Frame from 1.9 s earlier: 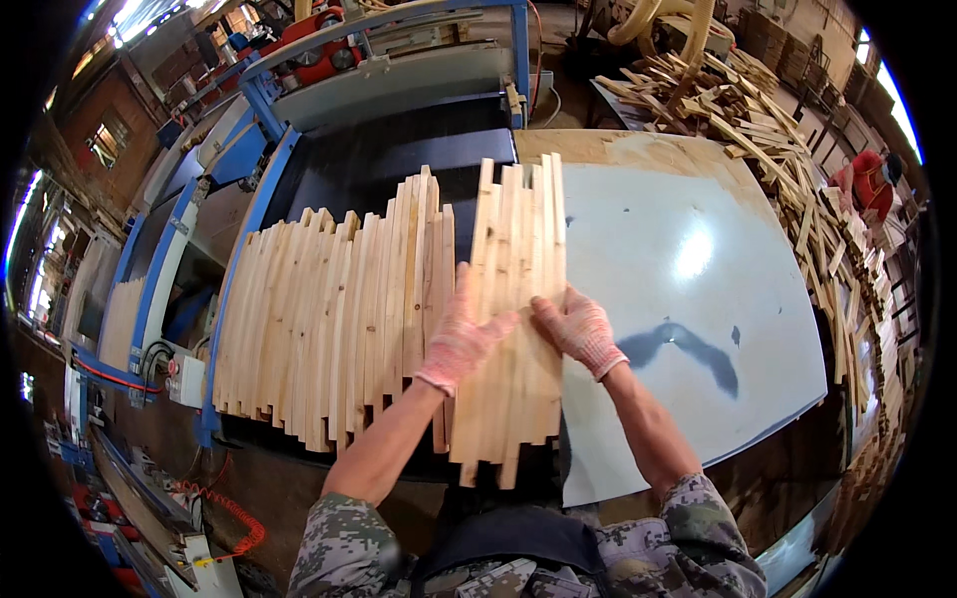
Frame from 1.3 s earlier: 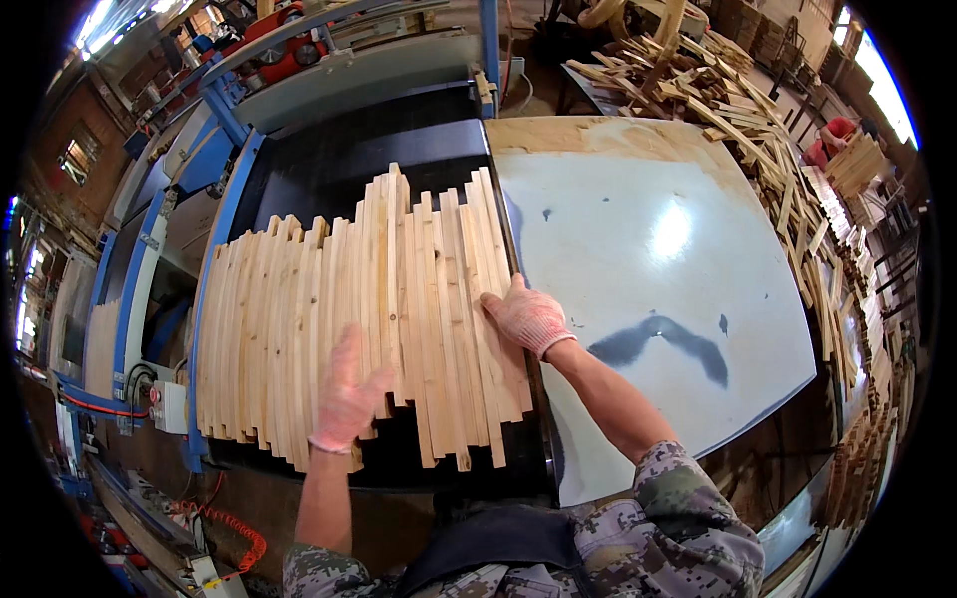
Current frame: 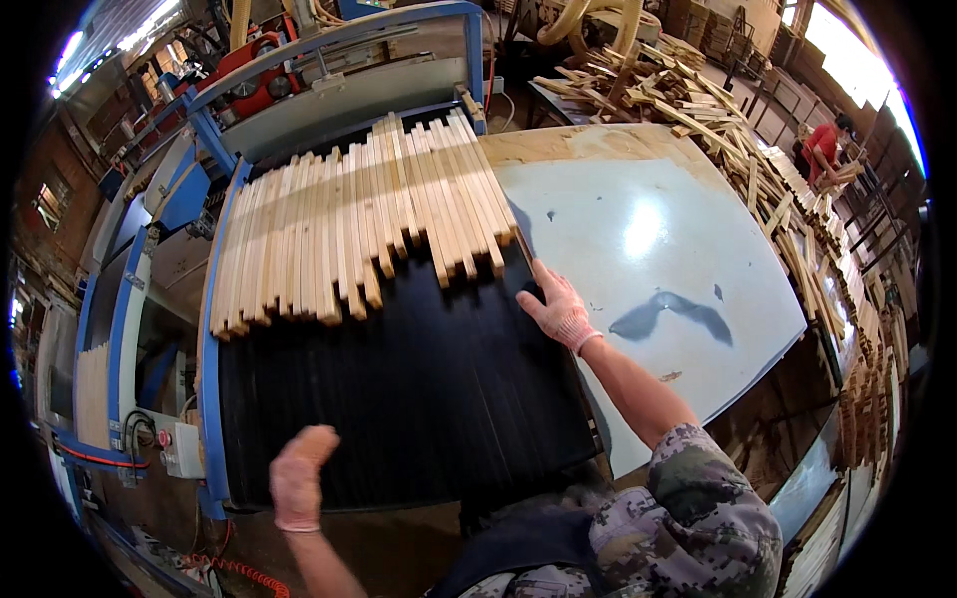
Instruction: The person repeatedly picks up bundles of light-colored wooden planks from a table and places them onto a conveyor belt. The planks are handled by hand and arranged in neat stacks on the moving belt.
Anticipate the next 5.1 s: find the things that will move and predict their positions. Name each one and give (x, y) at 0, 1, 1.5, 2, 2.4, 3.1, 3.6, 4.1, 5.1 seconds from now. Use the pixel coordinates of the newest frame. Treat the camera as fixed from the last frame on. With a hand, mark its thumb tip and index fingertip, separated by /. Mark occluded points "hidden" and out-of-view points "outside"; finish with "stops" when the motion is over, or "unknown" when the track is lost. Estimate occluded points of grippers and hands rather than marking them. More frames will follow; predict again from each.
flat pale wooden plank: hidden (792, 266) (792, 266) (792, 266) (792, 266) (792, 266) (788, 264) (795, 261) (799, 216)
flat tan wooden plank: hidden (806, 285) (806, 285) (806, 285) (806, 285) (806, 285) (806, 285) (813, 285) (804, 235)
flat brown wooden plank: hidden (821, 301) (821, 301) (821, 301) (821, 301) (821, 301) (810, 292) (822, 302) (805, 235)
left hand: (311, 460)/(322, 441) (705, 464)/(692, 468) (756, 451)/(746, 456) (798, 395)/(788, 399) (801, 378)/(790, 384) (780, 287)/(771, 294) (790, 281)/(780, 282) (799, 277)/(793, 281) (811, 261)/(807, 262)
right hand: (525, 308)/(543, 272) (695, 461)/(703, 446) (678, 525)/(669, 529) (734, 491)/(730, 491) (750, 469)/(745, 472) (820, 348)/(822, 347) (818, 318)/(816, 299) (832, 319)/(826, 303) (824, 273)/(821, 272)

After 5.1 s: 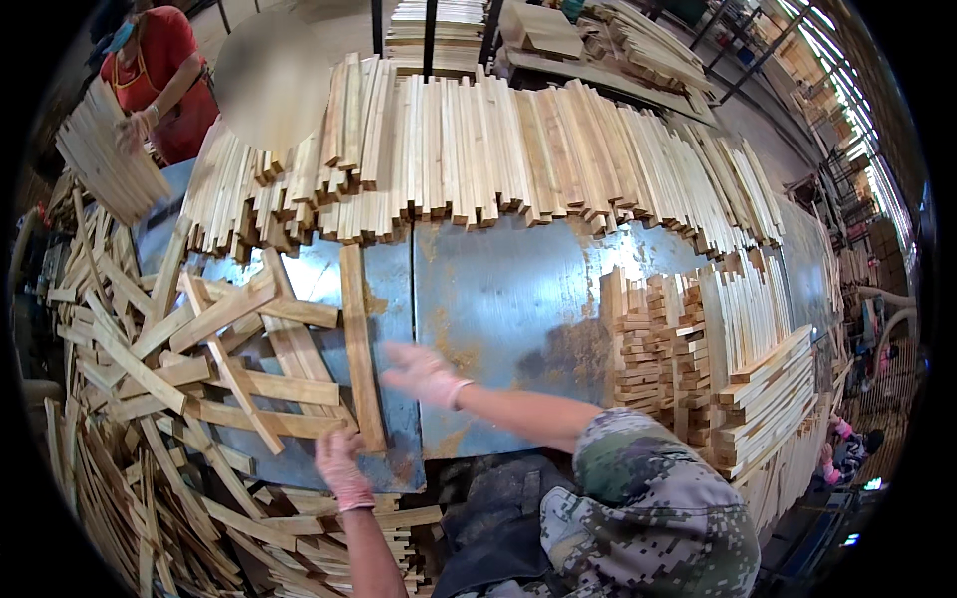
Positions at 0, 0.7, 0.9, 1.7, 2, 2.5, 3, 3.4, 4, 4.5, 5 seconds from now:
bundle of pale wooden strips: (467, 149) (467, 149) (464, 151) (464, 153) (467, 156) (492, 230) (497, 294) (498, 305) stops
left hand: (335, 430)/(334, 425) (430, 232)/(395, 231) (425, 227)/(393, 223) (424, 226)/(397, 221) (419, 227)/(401, 220) (427, 341)/(411, 338) (416, 371)/(390, 369) (432, 345)/(391, 332) stops
right hand: (386, 376)/(384, 342) (529, 214)/(546, 217) (539, 209)/(545, 222) (523, 221)/(549, 192) (525, 221)/(547, 187) (540, 329)/(564, 282) (562, 342)/(589, 327) (569, 318)/(571, 326) (574, 335)/(572, 337) (549, 325)/(551, 329) (551, 345)/(570, 335)

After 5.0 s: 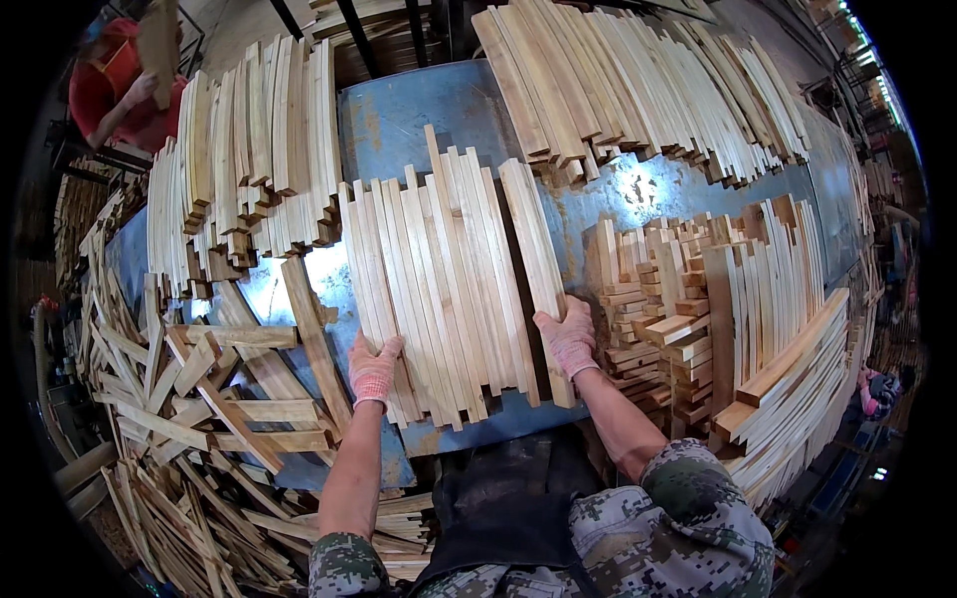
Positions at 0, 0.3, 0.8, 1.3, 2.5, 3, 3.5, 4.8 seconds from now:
bundle of pale wooden strips: (452, 287) (452, 290) (463, 288) (441, 344) outside outside outside outside
left hand: (400, 340)/(359, 330) (383, 327)/(342, 311) (405, 322)/(391, 312) (402, 414)/(375, 394) outside outside outside outside
right hand: (533, 319)/(558, 301) (545, 280)/(564, 275) (538, 251)/(561, 268) (522, 293)/(543, 308) outside outside outside outside

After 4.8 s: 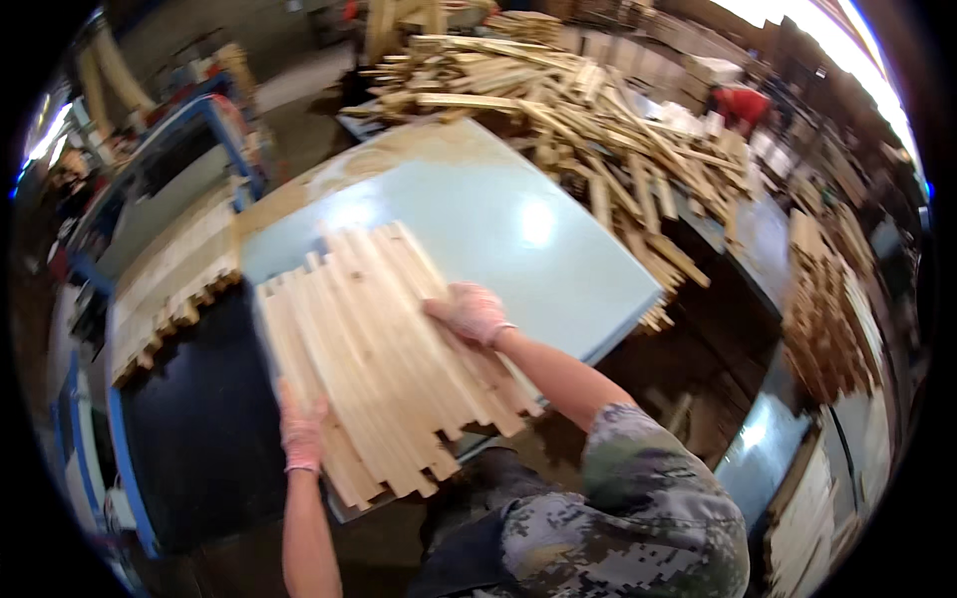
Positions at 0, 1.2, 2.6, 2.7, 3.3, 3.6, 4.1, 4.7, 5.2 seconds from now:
bundle of pale wooden strips: (381, 359) (376, 345) (244, 425) (235, 429) (164, 446) (176, 433) hidden hidden hidden
left hand: (326, 397)/(291, 376) (349, 378)/(305, 362) (219, 440)/(194, 419) (211, 441)/(188, 422) (157, 451)/(142, 448) (152, 452)/(141, 448) (262, 449)/(272, 428) (462, 477)/(456, 478) (538, 441)/(532, 444)
right hand: (434, 303)/(457, 309) (453, 288)/(459, 284) (286, 378)/(303, 387) (273, 384)/(289, 391) (177, 436)/(181, 428) (208, 490)/(214, 488) (422, 518)/(425, 509) (547, 561)/(540, 564) (599, 549)/(587, 550)

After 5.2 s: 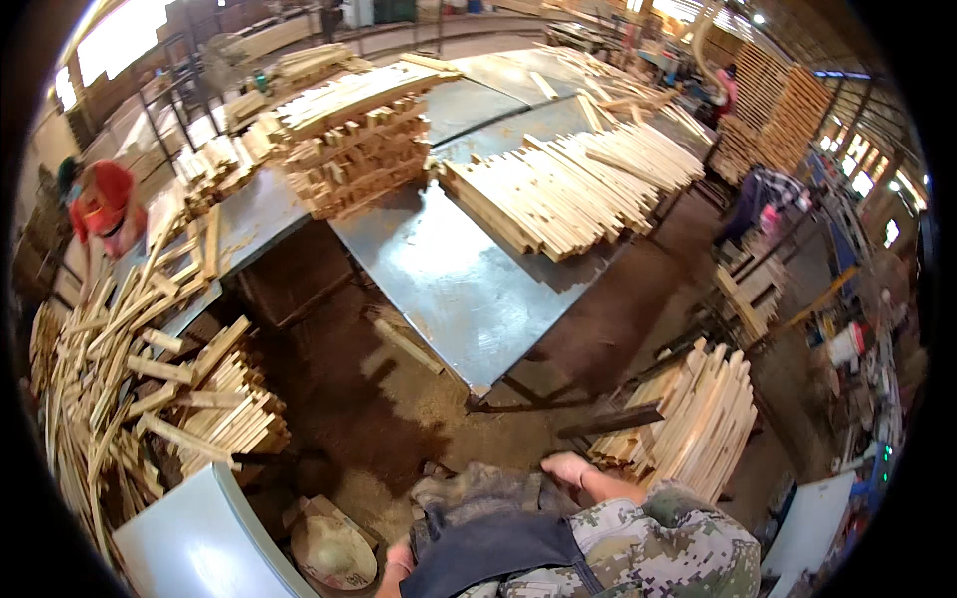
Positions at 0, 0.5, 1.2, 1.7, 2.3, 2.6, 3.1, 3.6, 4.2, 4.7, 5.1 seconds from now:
wide bundle of knotty wooden strips: (516, 206) (516, 206) (530, 206) (538, 216) (518, 223) (515, 230) (543, 254) (545, 250) (511, 241) (377, 353) (338, 592)
left hand: (411, 537)/(415, 542) (388, 379)/(383, 387) (525, 253)/(502, 253) (528, 249)/(499, 251) (463, 227)/(461, 242) (467, 217)/(463, 239) (502, 267)/(497, 282) (518, 267)/(508, 278) (493, 274)/(473, 277) (441, 502)/(391, 500) outside
right hand: (543, 464)/(545, 471) (535, 389)/(539, 394) (638, 223)/(644, 231) (631, 228)/(629, 233) (599, 212)/(598, 210) (574, 197)/(579, 192) (610, 236)/(610, 245) (605, 241)/(605, 249) (588, 218)/(581, 223) (471, 239)/(462, 245) (293, 525)/(301, 521)

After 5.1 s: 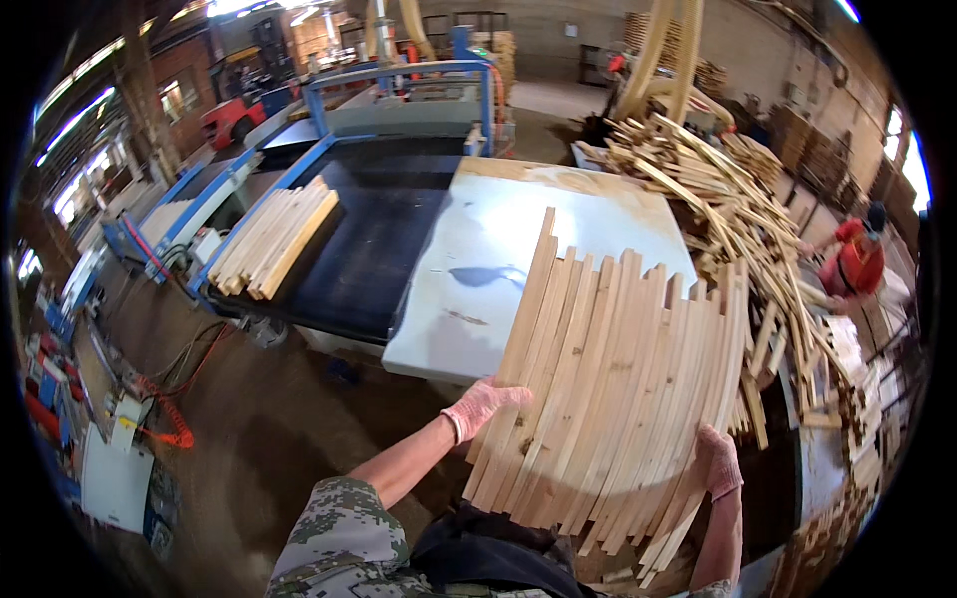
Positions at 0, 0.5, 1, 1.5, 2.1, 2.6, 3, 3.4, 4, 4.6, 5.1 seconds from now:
wide bundle of knotty wooden strips: (613, 392) (552, 331) (464, 284) (384, 264) (379, 264) stops
small bunch of long wooden strips: hidden hidden hidden (414, 244) (416, 250) (451, 258) (439, 236) (439, 236) (441, 258) (440, 256) (446, 275)
left hand: (529, 394)/(530, 380) (482, 289)/(458, 286) (403, 255)/(373, 243) (334, 255)/(312, 240) (326, 256)/(308, 240) (321, 260)/(302, 244) (314, 259)/(297, 240) (208, 259)/(189, 248) (210, 253)/(206, 242) (266, 296)/(287, 304) (336, 352)/(365, 375)
right hand: (705, 427)/(701, 432) (629, 327)/(629, 327) (525, 265)/(529, 265) (430, 245)/(445, 247) (424, 245)/(451, 248) (462, 252)/(479, 260) (440, 243)/(466, 226) (445, 258)/(459, 244) (466, 273)/(481, 251) (454, 289)/(489, 273) (512, 450)/(549, 461)

